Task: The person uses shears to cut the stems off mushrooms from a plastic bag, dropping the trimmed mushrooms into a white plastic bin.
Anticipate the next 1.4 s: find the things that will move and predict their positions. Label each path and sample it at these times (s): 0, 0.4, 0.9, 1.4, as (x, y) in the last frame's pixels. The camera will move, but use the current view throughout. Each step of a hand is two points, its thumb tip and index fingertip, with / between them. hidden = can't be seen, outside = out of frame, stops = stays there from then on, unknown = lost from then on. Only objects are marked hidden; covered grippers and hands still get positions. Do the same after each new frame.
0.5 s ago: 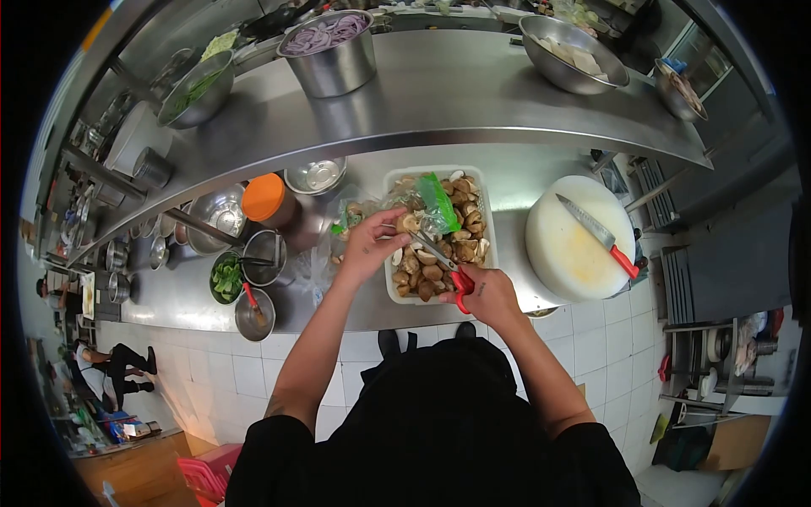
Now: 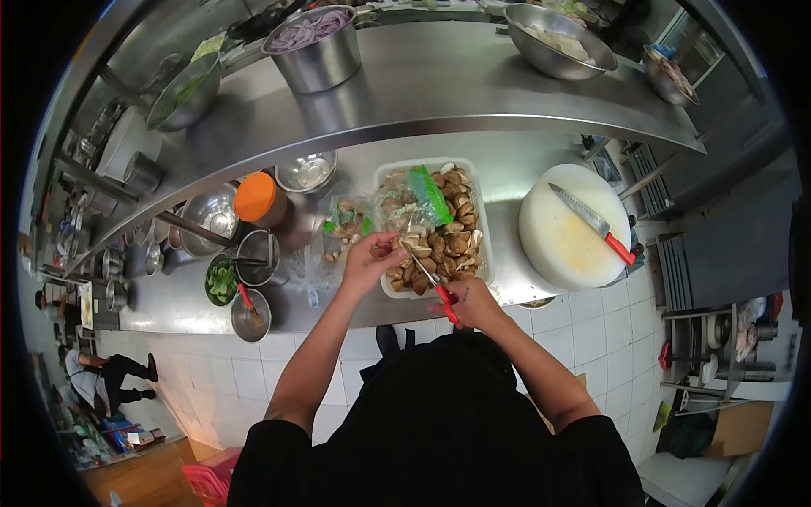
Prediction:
red-handled shears: (437, 288) (442, 282) (366, 270) (395, 284)
brown mushroom: (397, 243) (395, 248) (329, 268) (367, 248)
left hand: (401, 250)/(396, 233) (392, 253)/(394, 238) (325, 274)/(323, 262) (357, 252)/(355, 248)
right hand: (427, 311)/(450, 311) (435, 308)/(456, 295) (362, 269)/(364, 286) (383, 302)/(396, 296)

